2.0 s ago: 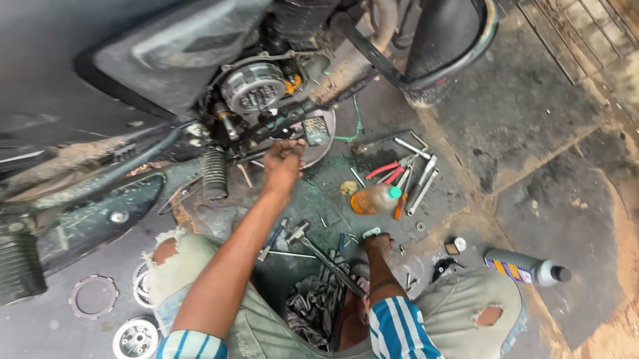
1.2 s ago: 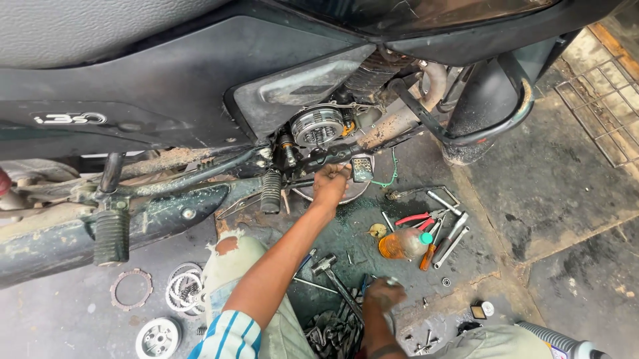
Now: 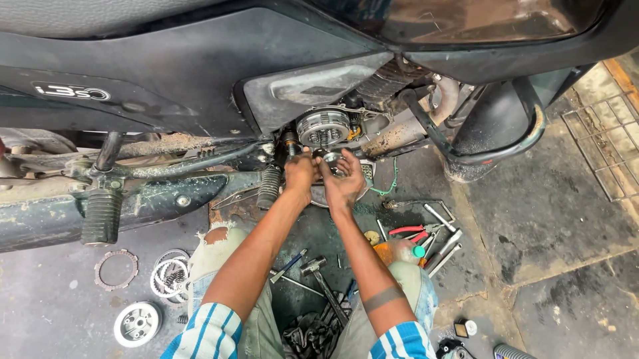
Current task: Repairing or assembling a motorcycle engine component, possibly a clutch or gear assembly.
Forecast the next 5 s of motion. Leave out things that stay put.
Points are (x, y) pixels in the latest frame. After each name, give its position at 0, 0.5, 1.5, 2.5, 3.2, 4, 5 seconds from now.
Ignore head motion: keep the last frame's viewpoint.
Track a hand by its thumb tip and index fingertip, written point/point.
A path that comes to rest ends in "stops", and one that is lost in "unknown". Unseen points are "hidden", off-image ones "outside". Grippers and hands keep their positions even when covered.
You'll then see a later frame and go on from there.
metal clutch lifter plate: (332, 162) (319, 148) (327, 142) (323, 141) (323, 135) (325, 130) (330, 135)
small steel bolt: (364, 282) (364, 282) (364, 282) (364, 282) hidden hidden (363, 225)
left hand: (308, 150)/(314, 158) (311, 142)/(318, 150) (321, 138)/(325, 150) (311, 137)/(310, 137) (310, 129)/(315, 130) (311, 126)/(317, 128) (319, 129)/(323, 135)
right hand: (319, 161)/(339, 152) (326, 144)/(329, 149) (330, 141)/(329, 143) (363, 268)/(368, 272) (352, 283)/(353, 271) (367, 277)/(369, 273) (365, 229)/(361, 223)

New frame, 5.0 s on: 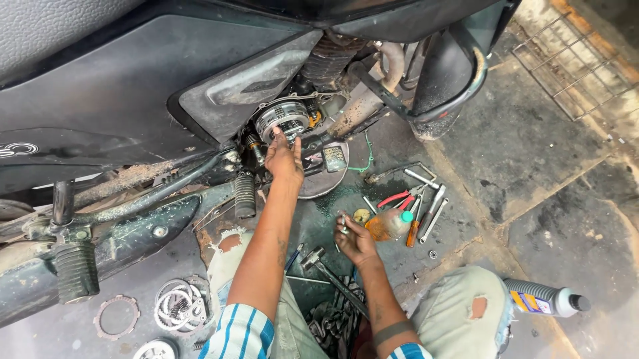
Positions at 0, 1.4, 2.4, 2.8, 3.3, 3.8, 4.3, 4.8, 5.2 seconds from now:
small steel bolt: (342, 215) (298, 138) (293, 136) (291, 137) (292, 138) (290, 144) stops
left hand: (277, 130)/(283, 135) (274, 136)/(283, 140) (270, 136)/(278, 140) (270, 135)/(278, 140) (270, 135)/(277, 140) (270, 133)/(279, 141) (279, 141)/(274, 139) stops
right hand: (347, 218)/(343, 213) (293, 143)/(300, 140) (292, 138)/(298, 137) (291, 137)/(291, 142) (291, 138)/(292, 142) (303, 155)/(303, 146) (293, 158)/(291, 153) (291, 154)/(291, 148) (287, 154)/(288, 146)

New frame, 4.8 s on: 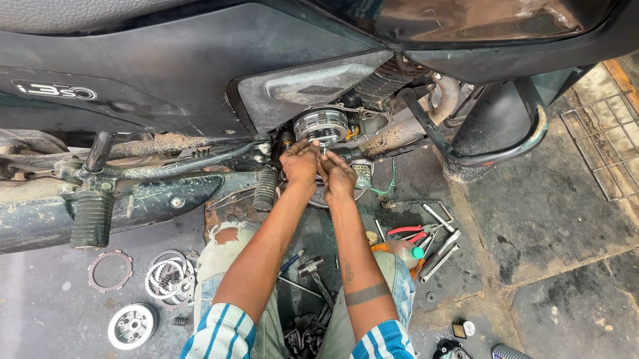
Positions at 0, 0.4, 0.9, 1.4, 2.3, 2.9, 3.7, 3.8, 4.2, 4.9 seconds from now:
small steel bolt: hidden hidden hidden hidden hidden (333, 164) (337, 160) (338, 160) (340, 158) (317, 142)
left hand: (317, 142)/(311, 140) (317, 143)/(311, 141) (319, 150)/(322, 150) (317, 147)/(313, 144) (317, 147)/(310, 143) (315, 146)/(309, 142) (316, 144)/(313, 140) stops
right hand: (325, 158)/(326, 152) (323, 157)/(325, 149) (322, 155)/(326, 150) (324, 152)/(323, 152) (326, 149)/(319, 153) (327, 153)/(329, 152) (324, 152)/(324, 152) (326, 149)/(324, 152) (332, 161)/(340, 148) (319, 153)/(320, 147)

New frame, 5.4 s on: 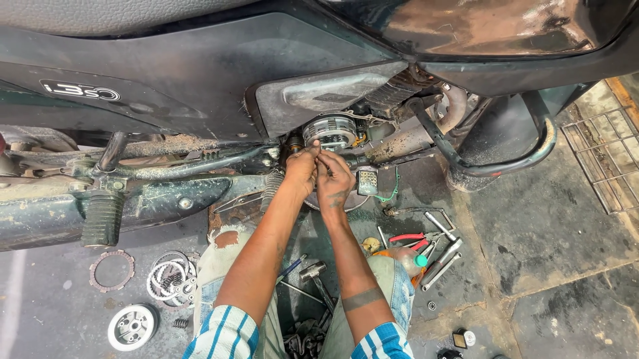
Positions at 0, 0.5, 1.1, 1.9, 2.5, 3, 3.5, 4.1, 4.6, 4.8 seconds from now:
metal clutch lifter plate: (330, 146) (332, 145) (336, 143) (338, 136) (338, 133) (335, 134) (331, 134) (341, 134) (333, 142) (334, 141)
metal hammer: (321, 287) (321, 287) (321, 287) (321, 287) (346, 289) (340, 291) stops
blue T-handle socket wrench: (307, 294) (307, 294) (307, 294) (307, 294) (307, 294) (307, 294) (329, 275) (329, 284) (392, 260) (385, 240)
left hand: (317, 142)/(319, 144) (317, 145)/(320, 144) (319, 145)/(322, 146) (324, 138)/(329, 137) (329, 143)/(327, 136) (330, 145)/(331, 151) (332, 147)/(332, 153) (337, 149)/(337, 155) (325, 133)/(325, 146) (326, 136)/(323, 149)
right hand: (320, 159)/(322, 152) (324, 153)/(328, 150) (324, 153)/(330, 151) (327, 163)/(330, 167) (336, 286)/(341, 284) (351, 283)/(357, 275) (301, 312)/(308, 311) (338, 281)/(338, 271) (387, 266)/(383, 254) (372, 257)/(372, 243)

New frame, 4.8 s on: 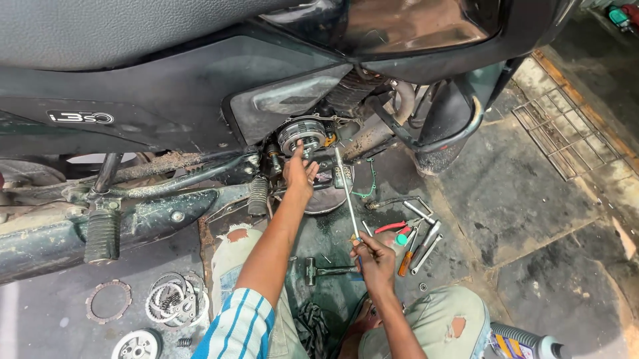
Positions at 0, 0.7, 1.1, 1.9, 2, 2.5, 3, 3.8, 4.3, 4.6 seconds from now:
blue T-handle socket wrench: (349, 205) (324, 202) (325, 201) (327, 201) (327, 201) (332, 203) (335, 201) (335, 206) (333, 202) (329, 207)
right hand: (358, 245)/(356, 232) (334, 244)/(338, 230) (334, 243)/(338, 230) (335, 241)/(338, 229) (335, 241)/(339, 229) (346, 235)/(340, 229) (350, 231)/(345, 228) (359, 271)/(351, 272) (349, 272)/(357, 266) (351, 270)/(346, 281)

